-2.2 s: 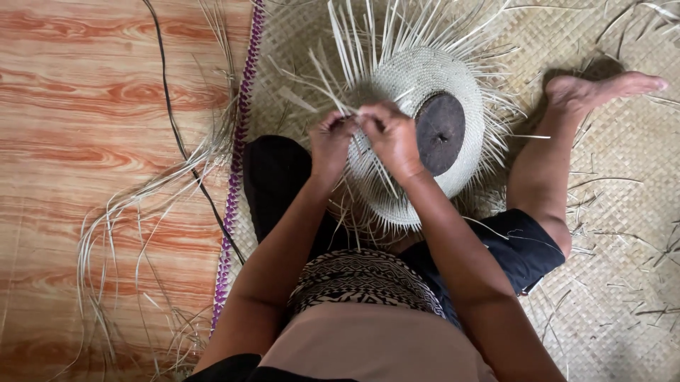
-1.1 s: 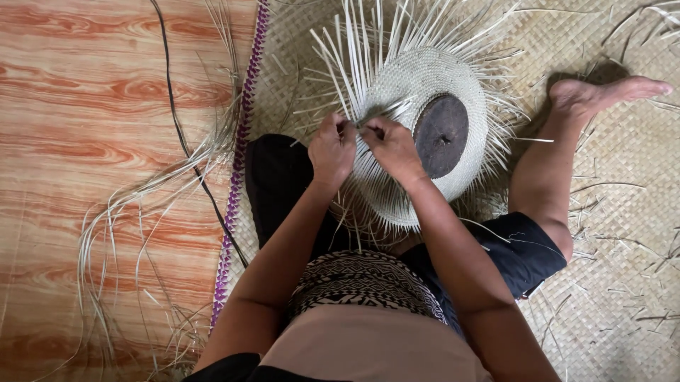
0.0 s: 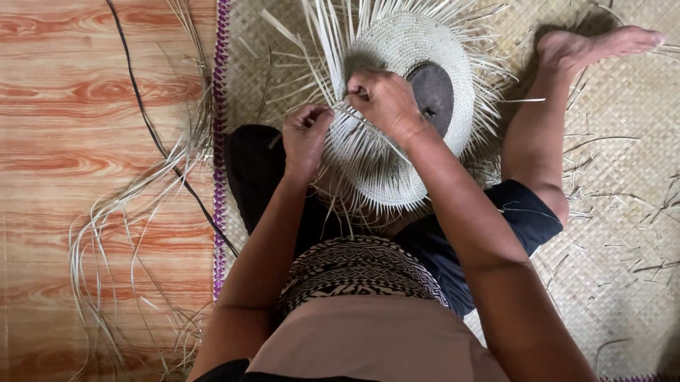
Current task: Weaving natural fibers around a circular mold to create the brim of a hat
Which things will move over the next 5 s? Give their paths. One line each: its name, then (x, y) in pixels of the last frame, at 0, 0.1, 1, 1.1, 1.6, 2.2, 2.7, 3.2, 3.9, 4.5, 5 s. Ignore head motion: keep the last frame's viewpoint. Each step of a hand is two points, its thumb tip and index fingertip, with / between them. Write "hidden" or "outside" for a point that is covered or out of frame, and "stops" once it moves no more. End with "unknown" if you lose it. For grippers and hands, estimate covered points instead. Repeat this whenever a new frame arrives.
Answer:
partly woven straw hat on round wooden mold: (404, 108) (406, 108) (407, 106) (410, 108) (410, 110) (414, 110) (417, 112) (413, 107) (421, 106) (418, 103) (411, 106)
left hand: (331, 114)/(332, 111) (328, 112)/(330, 110) (331, 109)/(331, 109) (334, 110)/(334, 107) (336, 109)/(336, 105) (337, 109)/(339, 109) (339, 109)/(341, 107) (341, 106)/(341, 112) (364, 107)/(361, 119) (357, 122)/(347, 112) (340, 171)/(332, 182)
right hand: (351, 94)/(355, 97) (349, 102)/(354, 97) (343, 105)/(342, 115) (336, 88)/(346, 100) (343, 94)/(338, 92) (333, 84)/(332, 90) (349, 105)/(350, 107) (423, 123)/(434, 110) (441, 103)/(442, 110) (415, 139)/(421, 122) (356, 135)/(365, 125)

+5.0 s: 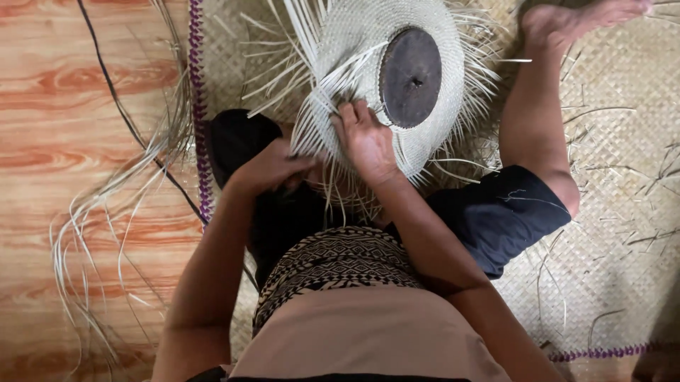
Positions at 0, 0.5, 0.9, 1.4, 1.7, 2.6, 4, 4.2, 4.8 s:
left hand: (318, 161)/(312, 172) (279, 126)/(275, 107) (307, 96)/(311, 100) (308, 94)/(304, 91) (317, 91)/(312, 86) (293, 93)/(302, 91) (303, 96)/(307, 95) (304, 97)/(306, 91) (306, 90)/(310, 91)
right hand: (335, 120)/(344, 109) (328, 122)/(339, 119) (330, 111)/(337, 106) (316, 85)/(305, 75) (317, 82)/(312, 77) (319, 112)/(322, 106) (332, 67)/(332, 74) (329, 85)/(313, 65) (316, 89)/(323, 92)

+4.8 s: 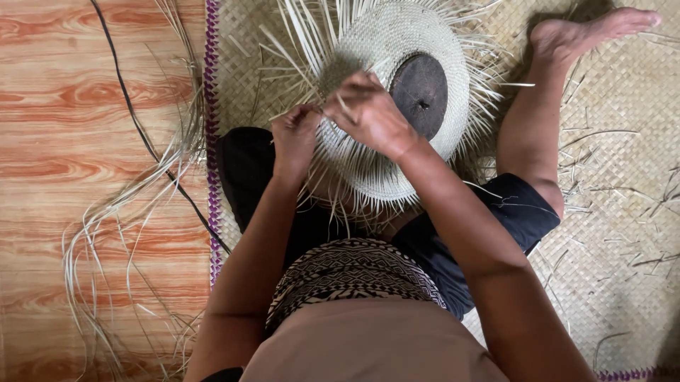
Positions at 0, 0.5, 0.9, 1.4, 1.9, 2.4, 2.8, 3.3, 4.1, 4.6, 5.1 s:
left hand: (319, 111)/(323, 112) (321, 116)/(321, 113) (322, 111)/(321, 107) (324, 113)/(325, 109) (326, 110)/(323, 102) (327, 103)/(329, 107) (330, 104)/(324, 99) (321, 96)/(320, 100) (316, 109)/(314, 101) (323, 113)/(323, 106) (325, 108)/(319, 103)
right hand: (328, 110)/(335, 113) (313, 81)/(318, 85) (329, 99)/(330, 102) (319, 84)/(322, 89) (335, 94)/(330, 93) (344, 127)/(341, 131) (330, 105)/(327, 101) (328, 100)/(328, 112) (336, 114)/(335, 116) (349, 83)/(348, 93) (327, 95)/(335, 94)

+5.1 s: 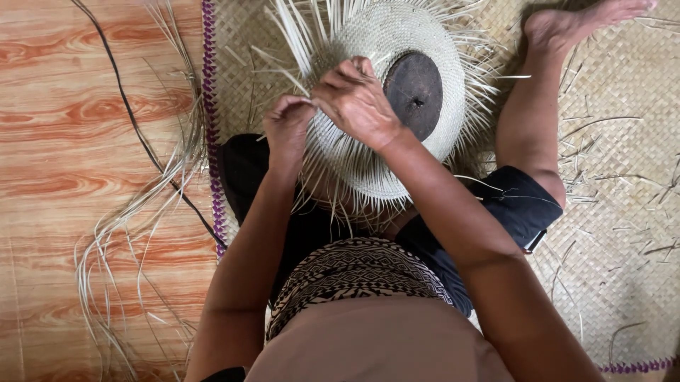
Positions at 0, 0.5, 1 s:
right hand: (316, 95)/(325, 93) (322, 107)/(320, 110) (316, 87)/(319, 89)

